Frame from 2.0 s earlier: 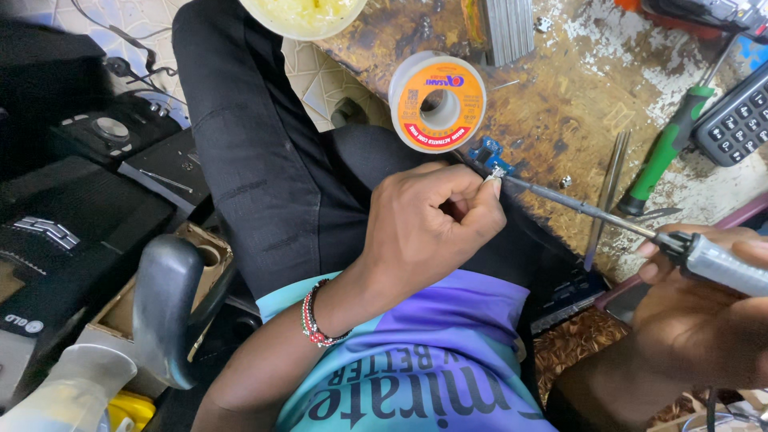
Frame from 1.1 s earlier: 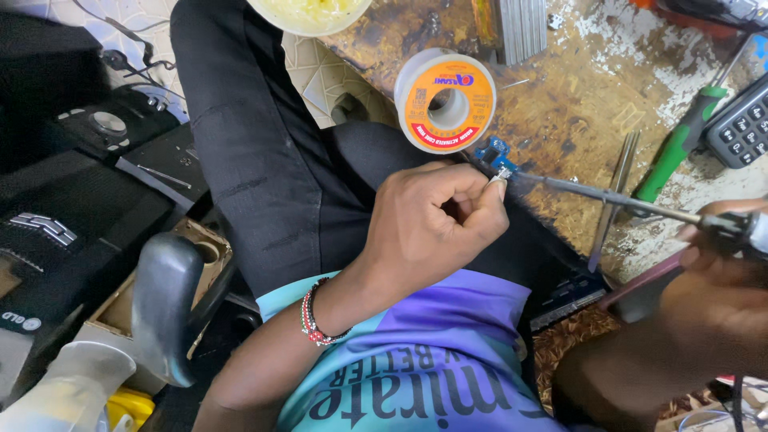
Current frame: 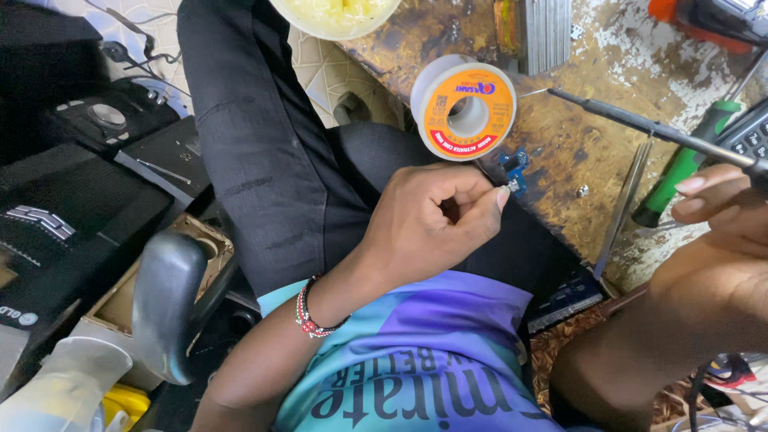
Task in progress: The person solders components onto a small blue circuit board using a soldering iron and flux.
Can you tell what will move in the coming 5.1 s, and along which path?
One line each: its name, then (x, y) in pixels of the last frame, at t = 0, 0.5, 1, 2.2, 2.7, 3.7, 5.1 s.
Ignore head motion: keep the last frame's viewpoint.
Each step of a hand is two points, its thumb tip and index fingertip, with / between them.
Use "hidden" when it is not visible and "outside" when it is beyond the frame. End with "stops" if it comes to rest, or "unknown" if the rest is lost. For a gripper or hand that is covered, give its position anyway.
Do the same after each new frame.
soldering iron: (738, 161) (749, 179) (684, 229) (691, 228) (719, 220) (732, 163) (668, 245)
right hand: outside/(713, 226) outside/(715, 237) (711, 228)/(695, 263) (715, 261)/(698, 263) outside/(725, 246) outside/(690, 211) outside/(742, 249)

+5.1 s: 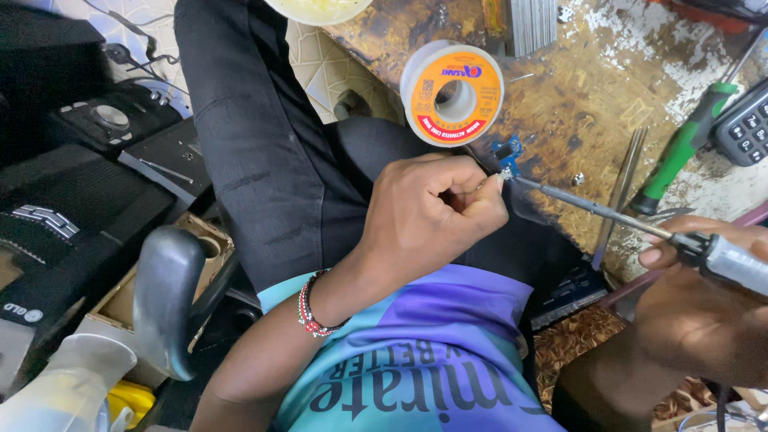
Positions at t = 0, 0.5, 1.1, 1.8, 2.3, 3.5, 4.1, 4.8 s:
soldering iron: (666, 235) (666, 235) (712, 222) (705, 168) (701, 167) (661, 224) (673, 228) (663, 239)
right hand: outside/(741, 238) outside/(738, 236) outside/(696, 248) outside/(669, 218) outside/(666, 215) (761, 297)/(686, 264) (685, 274)/(672, 265) outside/(737, 242)

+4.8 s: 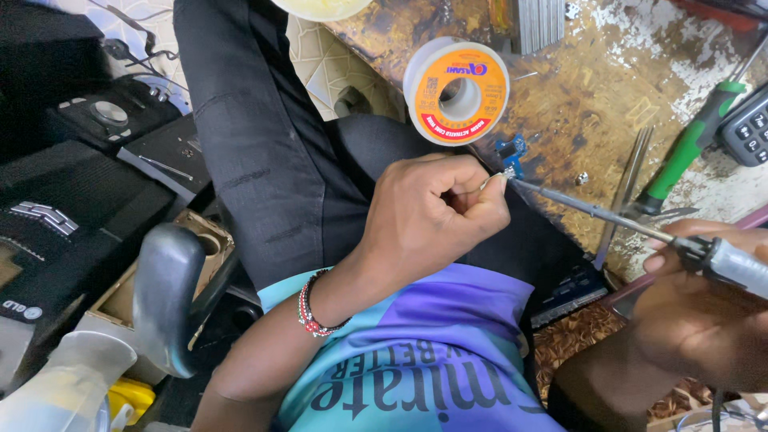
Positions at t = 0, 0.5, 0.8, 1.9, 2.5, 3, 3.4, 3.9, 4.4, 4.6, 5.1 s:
soldering iron: (667, 239) (667, 237) (683, 247) (594, 271) outside (688, 264) (663, 243) (657, 237) stops
small blue circuit board with white connector: (511, 157) (512, 157) (510, 157) (482, 216) (499, 179) (501, 151) stops
left hand: (498, 187)/(457, 214) (499, 187)/(455, 215) (497, 186)/(454, 214) (463, 241)/(439, 267) (486, 212)/(493, 217) (491, 179)/(491, 191) (488, 175)/(466, 203) (485, 175)/(457, 204) stops
right hand: outside/(742, 242) outside/(747, 240) outside/(694, 291) (670, 313)/(668, 277) outside/(740, 274) outside/(706, 282) (763, 326)/(728, 250) (757, 320)/(726, 247) stops

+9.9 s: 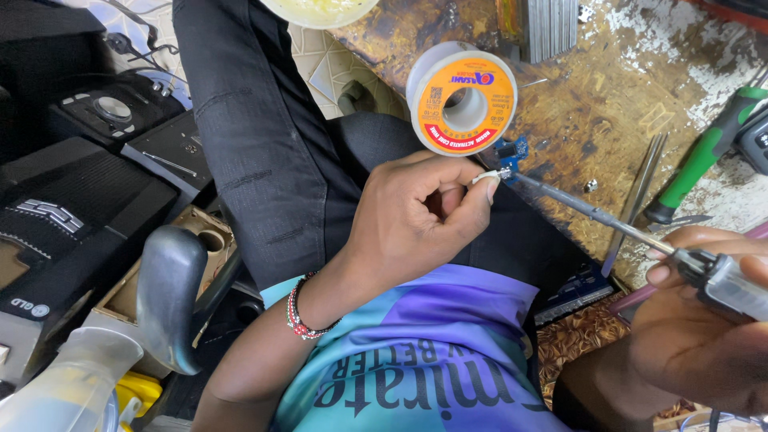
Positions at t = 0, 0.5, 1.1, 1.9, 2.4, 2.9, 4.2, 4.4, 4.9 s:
soldering iron: (667, 250) (672, 252) (676, 254) (609, 248) (722, 263) (685, 249) (695, 267) (681, 262) (674, 259)
small blue circuit board with white connector: (511, 157) (512, 158) (512, 158) (397, 291) (519, 163) stops
left hand: (491, 181)/(460, 216) (491, 180)/(462, 215) (490, 182)/(465, 214) (372, 357)/(390, 337) (503, 197)/(487, 216) (497, 184)/(482, 206) (493, 187)/(474, 213) (492, 183)/(476, 205) (493, 183)/(475, 206)
right hand: (766, 341)/(736, 259) outside/(738, 260) outside/(745, 264) (646, 307)/(639, 244) outside/(723, 313) outside/(755, 255) outside/(700, 297) outside/(751, 268) outside/(742, 263)

